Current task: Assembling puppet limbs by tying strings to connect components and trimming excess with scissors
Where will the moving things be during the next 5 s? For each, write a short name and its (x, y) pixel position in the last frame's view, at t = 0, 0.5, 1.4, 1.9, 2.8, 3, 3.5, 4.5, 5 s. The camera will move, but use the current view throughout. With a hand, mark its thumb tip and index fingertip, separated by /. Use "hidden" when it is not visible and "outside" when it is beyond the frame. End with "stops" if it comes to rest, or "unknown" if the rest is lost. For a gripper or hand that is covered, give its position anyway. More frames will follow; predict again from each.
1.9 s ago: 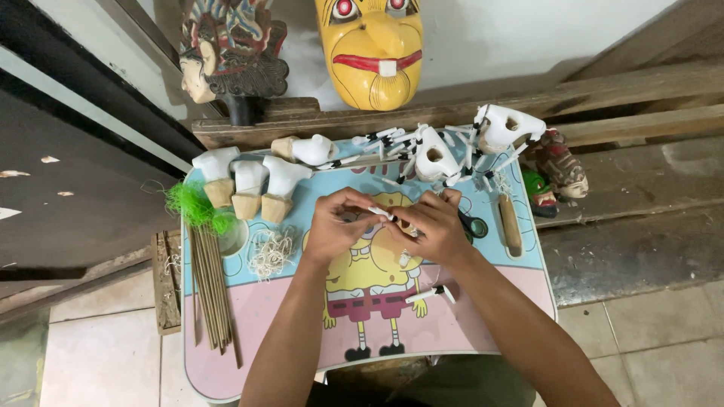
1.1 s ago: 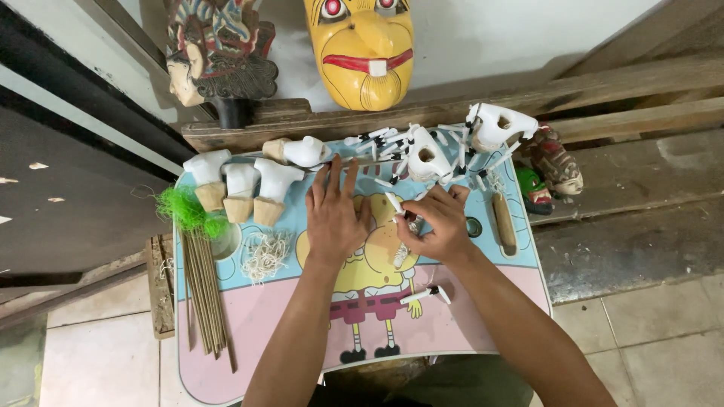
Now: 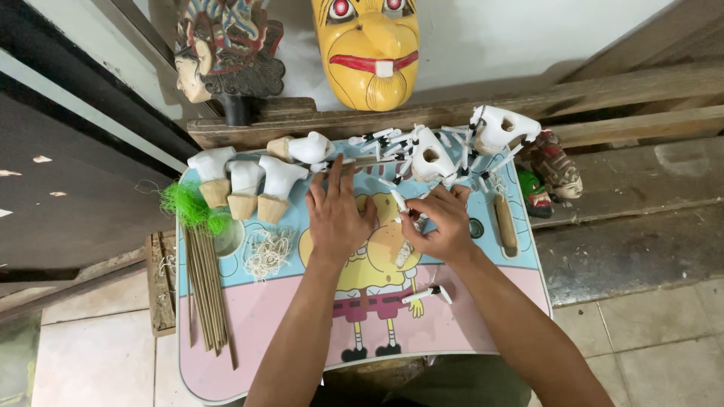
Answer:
white jointed puppet arm with black bands: (330, 164) (334, 165) (336, 165) (347, 165) (362, 166) (371, 167) (369, 179) (357, 187) (369, 197)
left hand: (370, 205)/(352, 166) (364, 202)/(341, 165) (361, 200)/(334, 169) (359, 203)/(335, 165) (362, 205)/(357, 165) (361, 204)/(362, 167) (368, 195)/(359, 189) (350, 191)/(366, 183) (375, 201)/(380, 194)
right hand: (401, 210)/(405, 207) (402, 209)/(405, 207) (400, 210)/(404, 206) (401, 210)/(404, 206) (401, 210)/(404, 207) (400, 210)/(403, 206) (401, 211)/(405, 205) (409, 205)/(410, 191) (413, 208)/(395, 193)

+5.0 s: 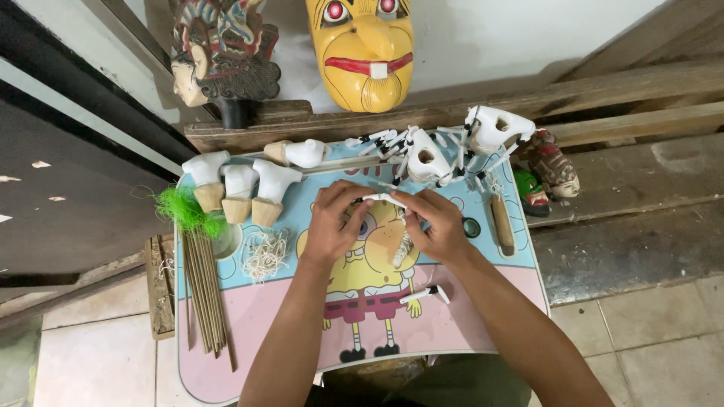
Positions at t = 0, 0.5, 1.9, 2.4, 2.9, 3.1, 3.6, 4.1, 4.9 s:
white jointed puppet arm with black bands: (365, 198) (366, 203) (370, 215) (359, 214) (361, 212) (361, 212) (368, 216) (359, 214) (357, 212)
left hand: (371, 202)/(376, 194) (369, 204)/(378, 198) (367, 206)/(359, 199) (357, 200)/(359, 191) (359, 203)/(363, 192) (358, 205)/(363, 193) (370, 212)/(368, 204) (353, 206)/(360, 210) (363, 214)/(371, 216)
right hand: (410, 208)/(391, 194) (398, 209)/(386, 196) (435, 214)/(427, 213) (482, 216)/(471, 211) (465, 263)/(473, 253) (466, 262)/(469, 254) (416, 230)/(419, 222) (430, 208)/(423, 201) (398, 222)/(397, 218)

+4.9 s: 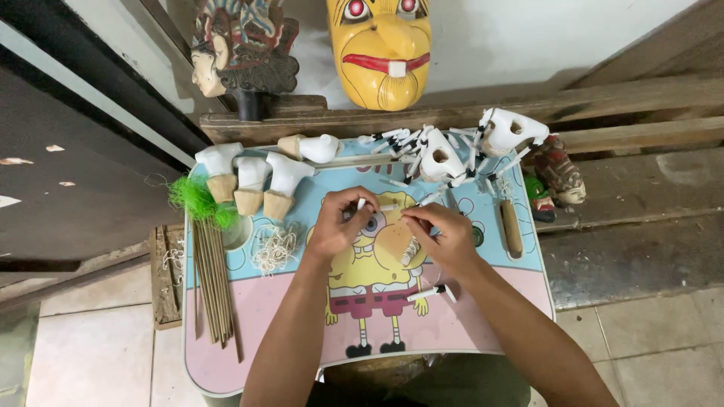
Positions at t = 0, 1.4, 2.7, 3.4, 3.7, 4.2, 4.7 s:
left hand: (369, 210)/(377, 212) (367, 191)/(365, 192) (386, 217)/(388, 217) (387, 219)/(388, 216) (392, 224)/(392, 220) stops
right hand: (404, 218)/(403, 214) (433, 202)/(426, 193) (400, 228)/(400, 220) (393, 226)/(391, 214) (396, 224)/(395, 211) (397, 220)/(391, 214) (398, 219)/(392, 217)

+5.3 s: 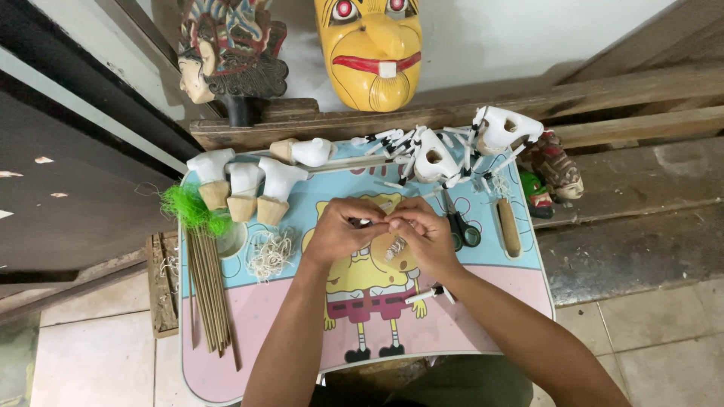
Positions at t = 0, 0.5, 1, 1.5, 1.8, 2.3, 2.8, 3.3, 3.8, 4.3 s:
white jointed puppet arm with black bands: (363, 222) (358, 212) (364, 216) (372, 220) (381, 221) (376, 221) (373, 214) (372, 213) (377, 220) (398, 221)
left hand: (393, 227)/(387, 225) (368, 224)/(389, 205) (358, 200)/(359, 190) (383, 205)/(388, 195) (392, 214)/(392, 202) (380, 207)/(395, 203) (391, 213)/(392, 212) (390, 212)/(387, 214) (381, 200)/(392, 180) (399, 219)/(403, 204)
right hand: (392, 224)/(387, 221) (403, 220)/(398, 215) (407, 209)/(403, 201) (407, 207)/(407, 202) (404, 207)/(404, 202) (402, 212)/(400, 208) (400, 212)/(399, 208) (399, 211)/(400, 210) (407, 208)/(410, 207) (409, 210)/(412, 208)

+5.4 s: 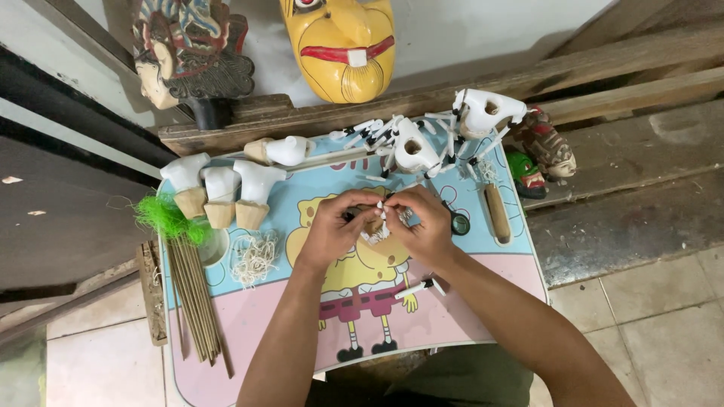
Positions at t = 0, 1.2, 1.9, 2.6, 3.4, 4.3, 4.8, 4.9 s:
white jointed puppet arm with black bands: (381, 213) (383, 216) (379, 216) (379, 214) (372, 204) (351, 214) stops
plastic fork wound with white string: (379, 235) (379, 235) (379, 235) (379, 235) (379, 235) (383, 249) (441, 222) (460, 220)
left hand: (381, 213)/(382, 200) (382, 215)/(387, 201) (384, 211)/(380, 192) (376, 209)/(375, 201) (371, 202)/(369, 200) (352, 188)/(352, 190) stops
right hand: (387, 204)/(387, 203) (388, 206)/(389, 204) (384, 206)/(382, 196) (385, 207)/(382, 198) (382, 209)/(379, 195) (407, 233)/(392, 234) (433, 218)/(445, 207) (451, 216)/(475, 207)

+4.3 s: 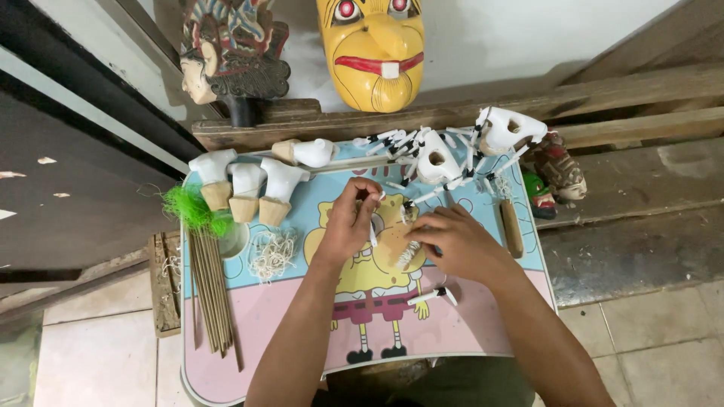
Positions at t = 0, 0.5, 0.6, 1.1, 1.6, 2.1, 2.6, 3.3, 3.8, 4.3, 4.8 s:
plastic fork wound with white string: (409, 251) (470, 229) (489, 228) (455, 208) (428, 245) (418, 272) (418, 272) (418, 272) (408, 268) (418, 251) (421, 251)
right hand: (424, 241)/(410, 241) (452, 228)/(465, 218) (471, 227)/(494, 219) (449, 217)/(461, 191) (436, 253)/(423, 231) (449, 249)/(444, 246) (450, 290)/(447, 282) (438, 306)/(430, 301) (420, 269)/(420, 265) (425, 229)/(422, 216) (448, 234)/(441, 226)

